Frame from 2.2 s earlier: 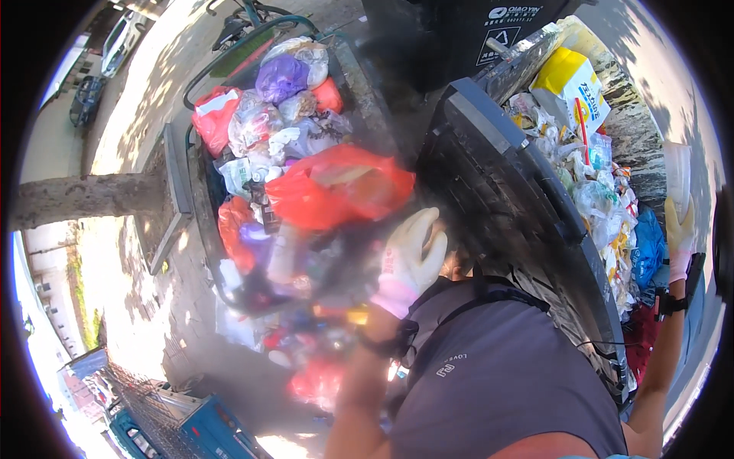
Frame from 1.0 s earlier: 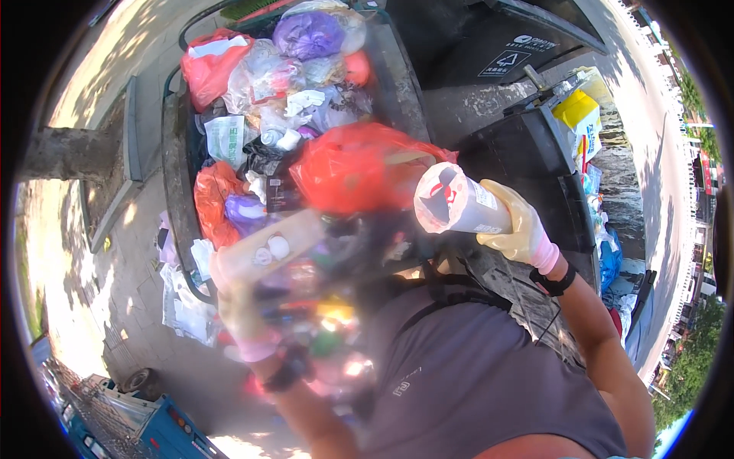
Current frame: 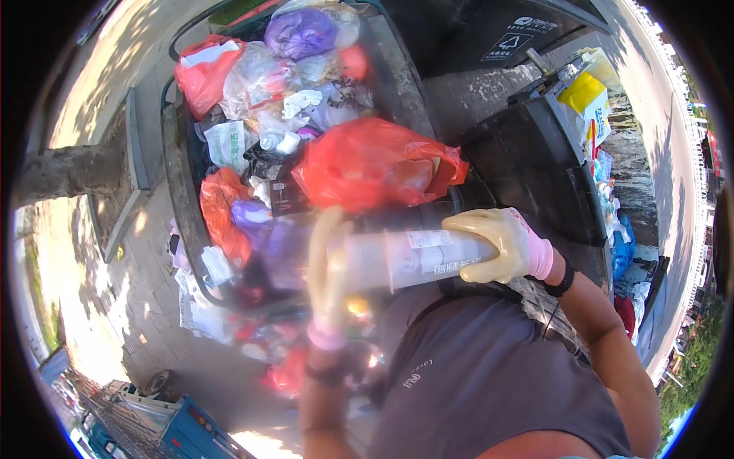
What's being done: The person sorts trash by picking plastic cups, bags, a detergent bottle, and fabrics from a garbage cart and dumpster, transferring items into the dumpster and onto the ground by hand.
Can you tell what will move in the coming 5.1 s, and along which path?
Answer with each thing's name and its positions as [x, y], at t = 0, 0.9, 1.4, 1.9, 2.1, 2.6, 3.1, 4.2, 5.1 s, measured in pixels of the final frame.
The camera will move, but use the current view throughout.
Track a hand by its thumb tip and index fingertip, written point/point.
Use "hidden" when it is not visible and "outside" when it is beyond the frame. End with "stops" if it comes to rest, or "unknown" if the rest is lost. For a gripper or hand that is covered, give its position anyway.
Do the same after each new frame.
clear plastic cup with cartoon print: [384, 259] [318, 258] [298, 261] stops
clear plastic cup with white label: [438, 255] [340, 249] [317, 253] stops
red plastic bag: [376, 165] [376, 164] [363, 160] [369, 160] [364, 166] stops
translucent green plastic bag: hidden hidden hidden [393, 161] [393, 161] [382, 181] [380, 179] [386, 176] [385, 172]
left hand: [341, 252]/[328, 215] [291, 258]/[277, 249] [423, 225]/[435, 200] [356, 230]/[356, 228] [366, 235]/[367, 233] [357, 235]/[355, 239] [365, 239]/[365, 242] [350, 242]/[352, 242] [362, 242]/[362, 241]
right hand: [470, 269]/[454, 224] [427, 183]/[425, 175] [422, 145]/[424, 133] [430, 117]/[433, 110] [409, 177]/[400, 165] [402, 190]/[409, 177] [401, 179]/[404, 172] [405, 187]/[408, 189] [395, 155]/[390, 157]

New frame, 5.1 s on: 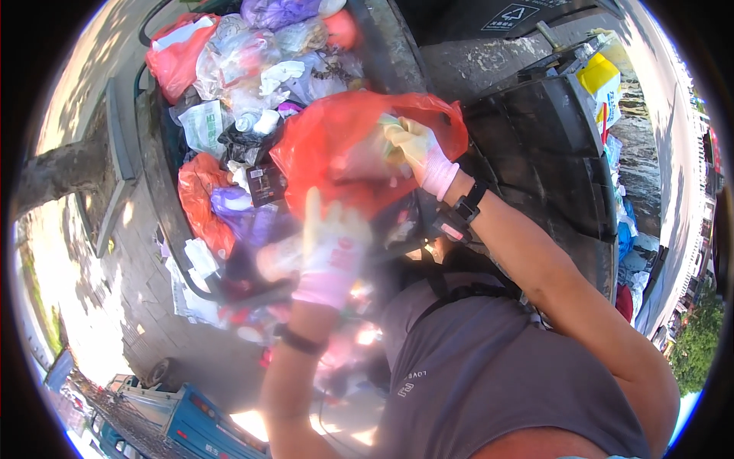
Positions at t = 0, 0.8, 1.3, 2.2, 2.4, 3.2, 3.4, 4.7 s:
red plastic bag: [350, 149] [347, 154] [541, 104] [515, 137] [509, 135] [494, 126] [477, 127] [658, 221]
translucent green plastic bag: [376, 151] [517, 84] [585, 149] [607, 179] [606, 187] [631, 203] [630, 200] [624, 215]
left hand: [351, 233]/[351, 231] [339, 214]/[339, 204] [472, 161]/[476, 155] [405, 159]/[402, 154] [413, 159]/[399, 152] [426, 156]/[406, 151] [409, 159]/[389, 154] [623, 168]/[614, 153]

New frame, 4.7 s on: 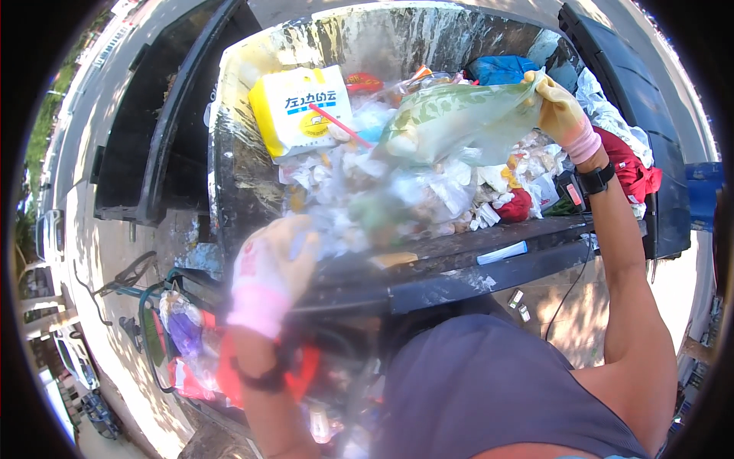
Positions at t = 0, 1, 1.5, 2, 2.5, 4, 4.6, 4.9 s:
translucent green plastic bag: [456, 124] [465, 111] [382, 44] [308, 133] [331, 247] [326, 262] [326, 263] [326, 268]
small green carton: hidden hidden hidden hidden hidden [416, 69] [502, 221] [518, 219]
left hand: [307, 243]/[299, 230] [350, 97]/[359, 106] [136, 33]/[155, 25] [130, 213]/[138, 200] [319, 310]/[304, 283] [307, 315]/[295, 296] stops
right hand: [541, 84]/[520, 78] [585, 81]/[567, 69] [613, 8]/outside [435, 34]/[408, 39] [353, 320]/[320, 310] [433, 86]/[441, 81] [520, 222]/[518, 211] [528, 213]/[527, 200]

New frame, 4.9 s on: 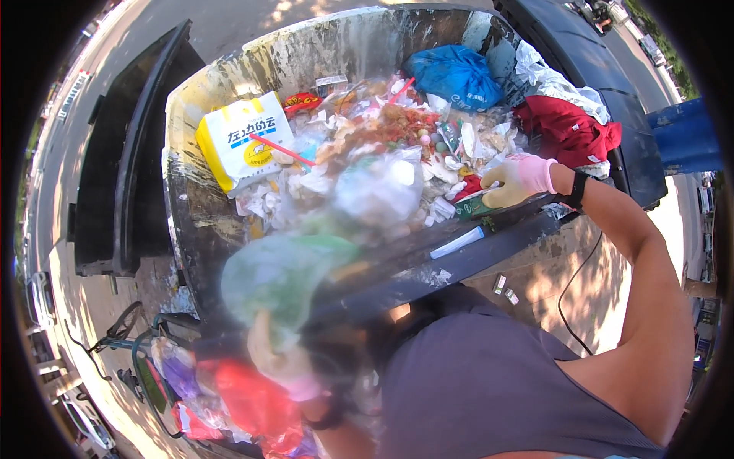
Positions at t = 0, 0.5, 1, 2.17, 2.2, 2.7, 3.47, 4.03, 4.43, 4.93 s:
red plastic bag: [258, 402] [258, 402] [258, 402] [258, 402] [261, 404] [253, 412] [264, 427] [255, 436] [261, 443] [261, 435]
translucent green plastic bag: [281, 278] [274, 293] [265, 269] [273, 291] [267, 311] [264, 398] [234, 384] [257, 409] [225, 438] [273, 395]
small green carton: [478, 204] [421, 141] outside hidden hidden hidden hidden hidden hidden hidden
left hand: [274, 329]/[261, 310] [288, 347]/[276, 335] [310, 314]/[301, 304] [290, 431]/[286, 432] [290, 432]/[285, 431] [316, 431]/[303, 424] [312, 447]/[299, 439] [308, 447]/[303, 443] [312, 431]/[311, 426] [327, 425]/[318, 417]
right hand: [487, 197]/[486, 184] [447, 144]/[444, 141] [312, 436]/[274, 431] [266, 266]/[219, 256] [256, 288]/[204, 284] [274, 405]/[262, 401] [256, 396]/[245, 395] [229, 406]/[224, 396] [239, 439]/[219, 435] [264, 387]/[251, 387]

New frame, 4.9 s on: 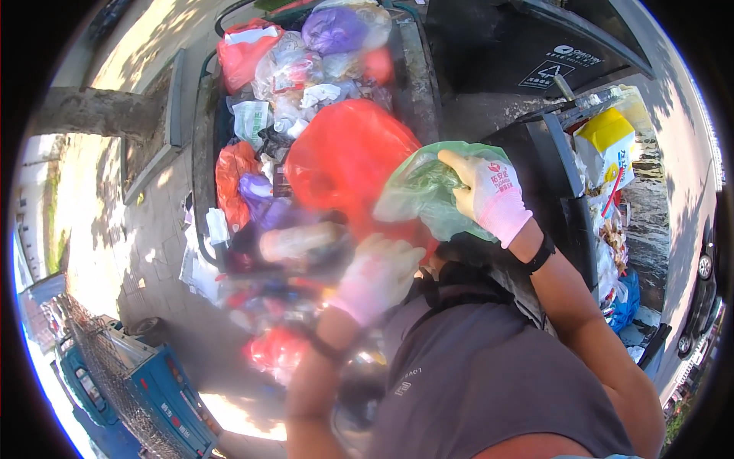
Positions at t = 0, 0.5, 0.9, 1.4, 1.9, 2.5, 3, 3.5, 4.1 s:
red plastic bag: [350, 163] [369, 173] [347, 146] [365, 149] [358, 181] [354, 169] [330, 168] stops
red plastic bag: hidden hidden hidden hidden [301, 161] [228, 249] [259, 256] [307, 239] [287, 204]
translucent green plastic bag: [442, 189] [446, 151] [444, 152] [451, 197] [443, 185] [449, 193] [465, 201] [370, 275] [437, 172]
left hand: [410, 268]/[416, 253] [398, 258]/[394, 245] [352, 175]/[348, 182] [372, 185]/[371, 181] [321, 193]/[316, 182] [260, 267]/[228, 263] [286, 267]/[281, 263] [282, 255]/[291, 245] [208, 285]/[217, 275]
right hand: [460, 179]/[447, 157] [436, 148]/[439, 136] [447, 149]/[443, 136] [450, 201]/[449, 172] [419, 181]/[424, 177] [435, 180]/[438, 166] [477, 194]/[470, 173] [370, 236]/[361, 233] [449, 112]/[436, 94]

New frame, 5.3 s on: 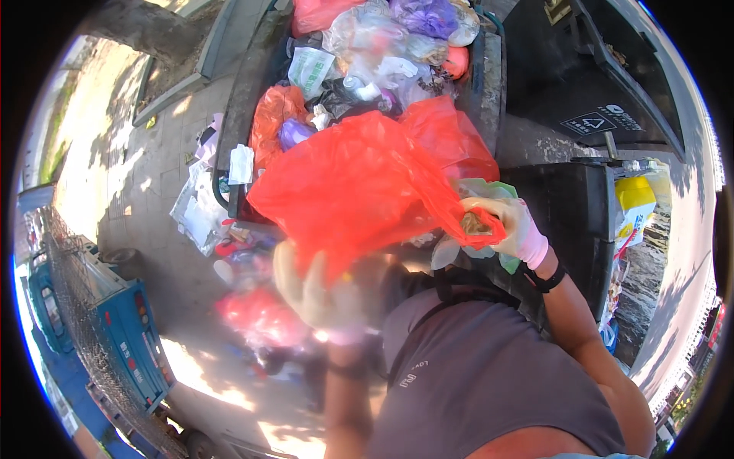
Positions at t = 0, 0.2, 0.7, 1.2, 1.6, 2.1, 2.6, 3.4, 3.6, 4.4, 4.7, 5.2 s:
red plastic bag: [451, 138] [451, 138] [451, 138] [451, 138] [451, 138] [451, 138] [447, 156] [431, 178] [425, 185] [374, 182] stops
red plastic bag: [356, 189] [359, 198] [335, 220] [336, 211] [358, 180] [549, 79] [590, 118] [574, 100] [539, 91] [469, 121] [415, 130] [269, 303]
translucent green plastic bag: [482, 212] [485, 219] [514, 162] [437, 208] [456, 169] [600, 180] [629, 195] [612, 175] [562, 153] [543, 155] [505, 171] [485, 188]
left hand: [328, 276]/[323, 255] [320, 282]/[315, 265] [322, 306]/[324, 290] [398, 273]/[395, 253] [463, 264]/[485, 241] [403, 202]/[376, 184] [482, 220]/[493, 206] [450, 269]/[464, 253] [458, 268]/[462, 251] [498, 168]/[502, 141] [421, 186]/[415, 162] [275, 318]/[256, 312]
right hand: [477, 230]/[466, 206] [471, 233]/[456, 207] [551, 151]/[550, 124] [413, 253]/[399, 229] [444, 218]/[426, 202] [635, 142]/[630, 117] [654, 156]/[655, 138] [652, 109]/[650, 88] [575, 83]/[586, 67] [518, 173]/[513, 146] [464, 245]/[458, 218] [496, 197]/[492, 174]

